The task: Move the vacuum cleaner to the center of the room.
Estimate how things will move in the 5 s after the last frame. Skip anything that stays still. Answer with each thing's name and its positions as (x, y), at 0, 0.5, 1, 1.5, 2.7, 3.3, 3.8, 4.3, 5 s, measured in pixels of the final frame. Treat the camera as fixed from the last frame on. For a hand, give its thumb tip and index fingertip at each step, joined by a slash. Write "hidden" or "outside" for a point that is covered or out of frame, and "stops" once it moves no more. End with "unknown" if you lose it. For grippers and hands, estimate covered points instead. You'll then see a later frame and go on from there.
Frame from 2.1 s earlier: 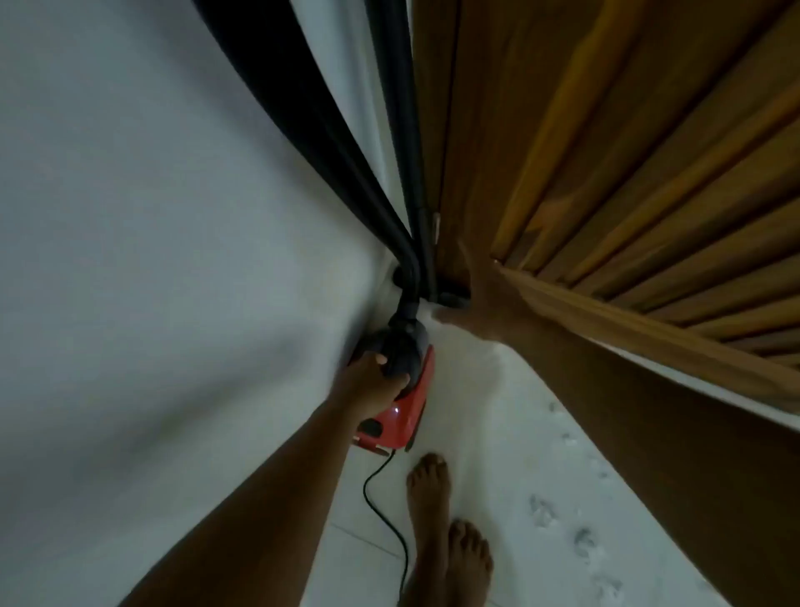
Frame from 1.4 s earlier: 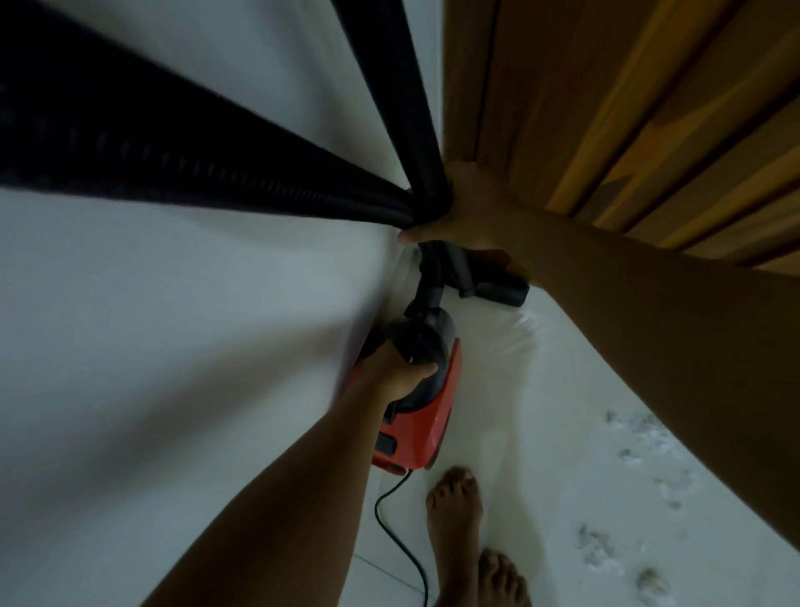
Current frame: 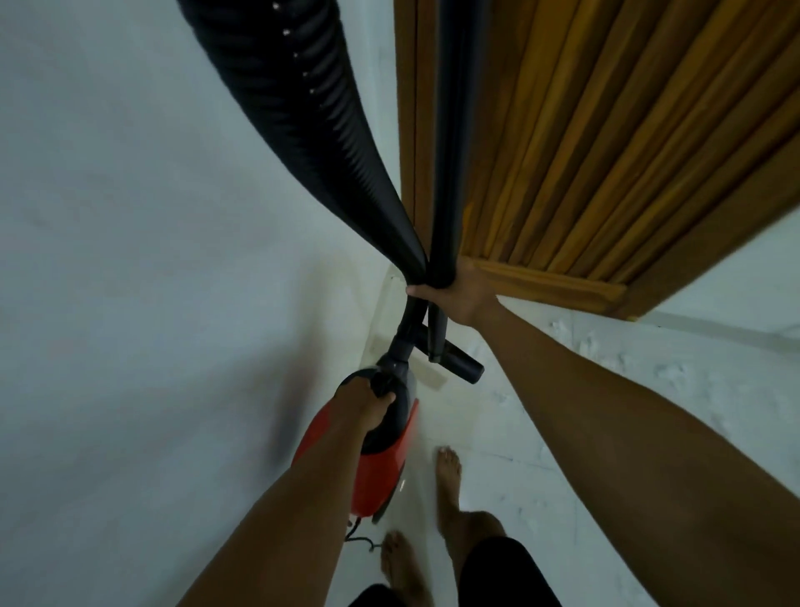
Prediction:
red and black vacuum cleaner canister: (372, 438) outside outside outside outside outside outside outside outside
black vacuum wand with hose and floor nozzle: (446, 225) (522, 386) outside hidden outside outside outside outside outside
left hand: (394, 391)/(372, 384) (418, 543)/(400, 522) outside outside outside outside outside outside outside
right hand: (408, 293)/(427, 278) (454, 446)/(478, 412) outside outside outside outside outside outside outside

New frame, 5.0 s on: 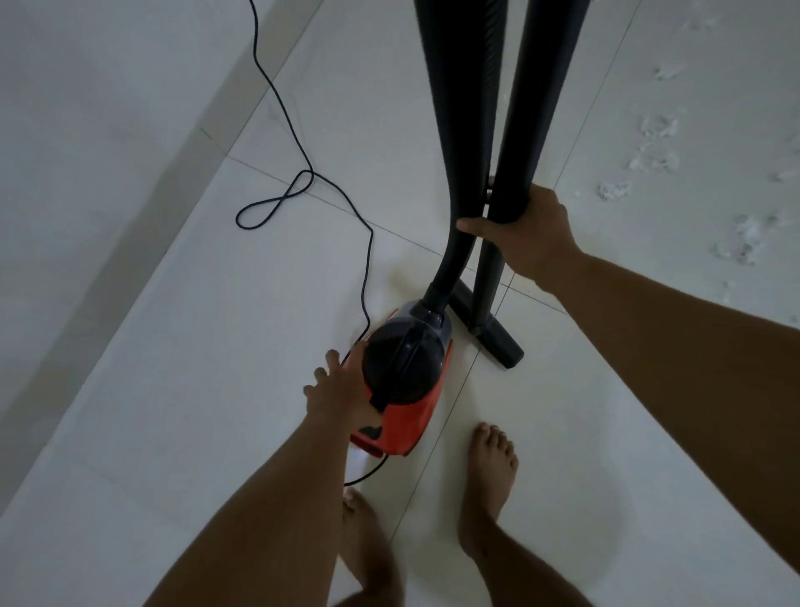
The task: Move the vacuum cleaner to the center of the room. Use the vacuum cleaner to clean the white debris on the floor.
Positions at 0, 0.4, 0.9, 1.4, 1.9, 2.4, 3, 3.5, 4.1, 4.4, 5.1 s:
black vacuum wand with hose and floor nozzle: (516, 169) (515, 179) (510, 156) outside outside hidden hidden hidden outside outside outside
left hand: (380, 420)/(361, 345) (368, 426)/(357, 353) (371, 406)/(361, 347) outside outside/(529, 15) (451, 272)/(488, 143) unknown
right hand: (457, 220)/(482, 189) (454, 217)/(484, 190) (450, 216)/(480, 198) (446, 216)/(478, 200) outside unknown

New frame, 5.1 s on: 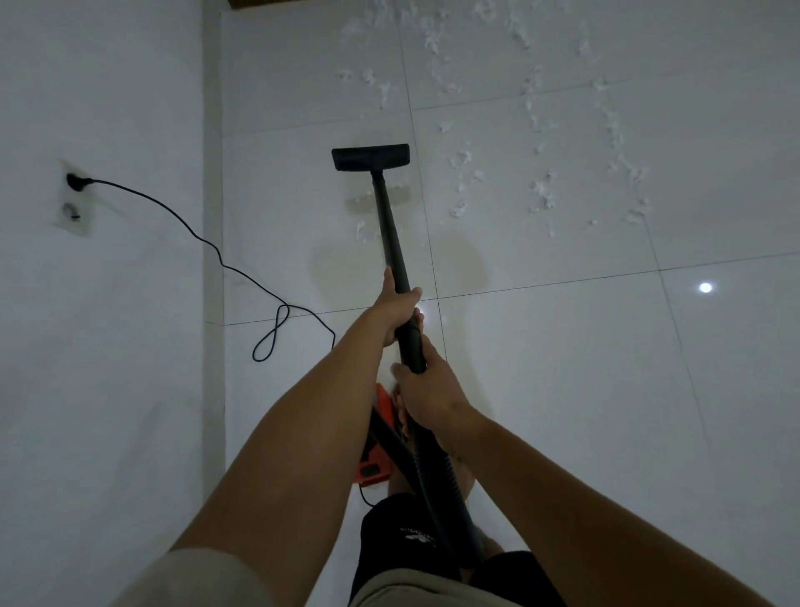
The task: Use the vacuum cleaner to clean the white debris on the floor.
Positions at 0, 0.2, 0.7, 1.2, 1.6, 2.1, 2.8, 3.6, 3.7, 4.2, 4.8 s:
black vacuum wand with hose and floor nozzle: (401, 285) (408, 297) (390, 301) (371, 305) (383, 300) (408, 365) (431, 409) (424, 410) (423, 407) (413, 383) (404, 349)
left hand: (420, 294)/(386, 269) (424, 308)/(395, 284) (402, 304)/(377, 280) (389, 320)/(365, 297) (399, 323)/(378, 302) (421, 383)/(398, 362) (446, 431)/(423, 406) (433, 425)/(413, 403) (433, 423)/(412, 401) (425, 400)/(404, 378) (413, 363)/(394, 345)
right hand: (396, 366)/(406, 334) (407, 392)/(418, 356) (386, 412)/(405, 371) (376, 408)/(385, 374) (383, 398)/(394, 370) (417, 461)/(422, 429) (441, 513)/(460, 477) (434, 507)/(441, 469) (433, 504)/(440, 467) (418, 466)/(427, 437) (406, 428)/(417, 396)

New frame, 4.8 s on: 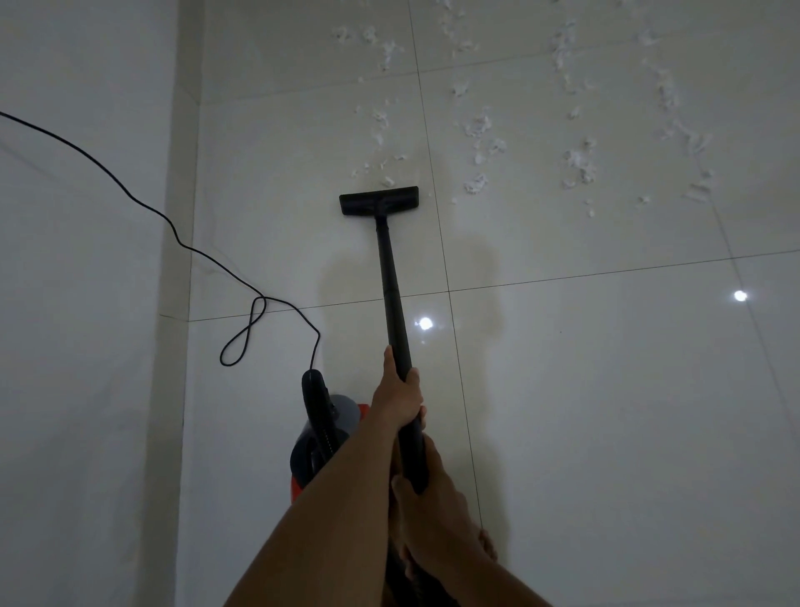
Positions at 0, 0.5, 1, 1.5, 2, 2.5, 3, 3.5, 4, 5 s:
black vacuum wand with hose and floor nozzle: (400, 348) (400, 366) (383, 322) (360, 254) (350, 192) (354, 139) (349, 108) (325, 106) (292, 73) (299, 51)
left hand: (414, 369)/(387, 343) (417, 387)/(387, 359) (398, 338)/(372, 315) (373, 276)/(351, 257) (366, 217)/(343, 202) (370, 169)/(347, 160) (364, 136)/(341, 131) (343, 143)/(323, 137) (313, 113)/(296, 105) (316, 85)/(305, 84)
right hand: (399, 470)/(418, 419) (400, 495)/(418, 439) (375, 431)/(385, 404) (342, 348)/(367, 305) (336, 268)/(354, 232) (350, 189)/(367, 165) (343, 152)/(358, 131) (309, 144)/(331, 129) (270, 95)/(293, 88) (275, 89)/(296, 83)

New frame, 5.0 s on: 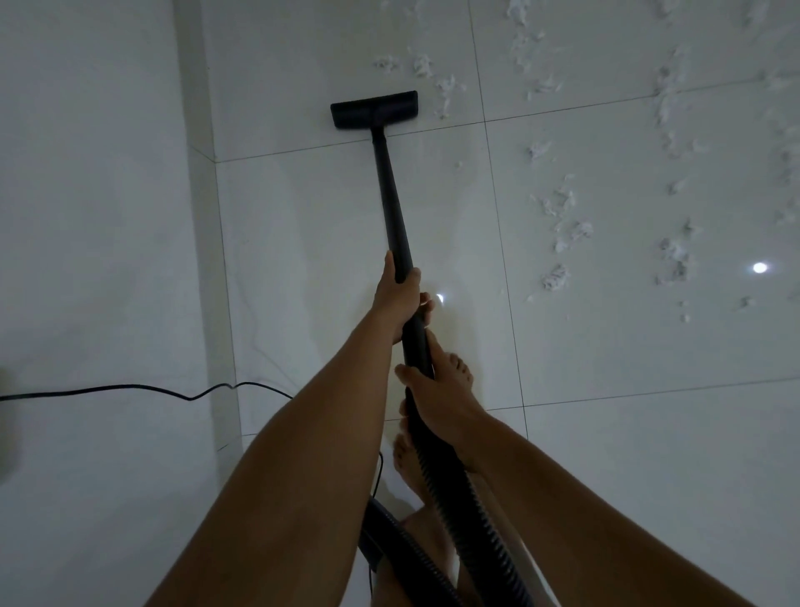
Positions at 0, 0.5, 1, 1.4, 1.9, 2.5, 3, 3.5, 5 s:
black vacuum wand with hose and floor nozzle: (400, 250) (395, 239) (397, 193) (383, 159) (369, 93) (358, 52) (369, 71) (374, 11) outside
left hand: (415, 274)/(393, 254) (410, 263)/(385, 239) (410, 218)/(385, 198) (399, 187)/(374, 170) (384, 124)/(361, 108) (372, 85)/(349, 70) (388, 107)/(365, 93) (392, 50)/(366, 42) (395, 33)/(368, 24)
right hand: (397, 366)/(410, 323) (394, 362)/(407, 312) (393, 305)/(404, 261) (384, 263)/(392, 224) (368, 187)/(377, 147) (352, 133)/(365, 99) (372, 156)/(375, 124) (379, 84)/(383, 51) (385, 64)/(391, 38)

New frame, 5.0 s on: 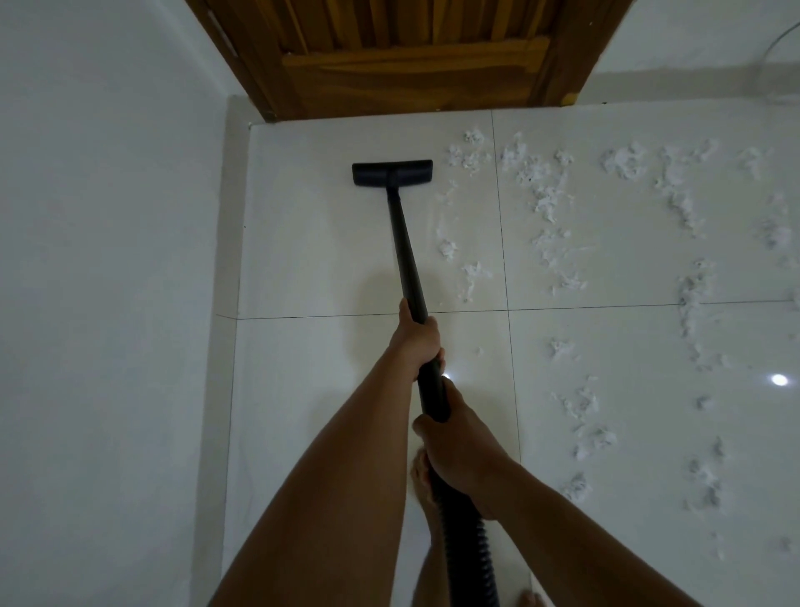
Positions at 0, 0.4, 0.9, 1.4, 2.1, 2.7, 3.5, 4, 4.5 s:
black vacuum wand with hose and floor nozzle: (415, 303) (403, 259) (402, 285) (408, 348) (453, 554) outside outside outside outside
left hand: (430, 321)/(403, 296) (415, 278)/(392, 255) (415, 304)/(392, 280) (420, 365)/(395, 337) (463, 551)/(430, 508) outside outside outside outside
right hand: (418, 423)/(426, 371) (400, 362)/(406, 322) (396, 398)/(408, 353) (407, 485)/(413, 427) outside outside outside outside outside

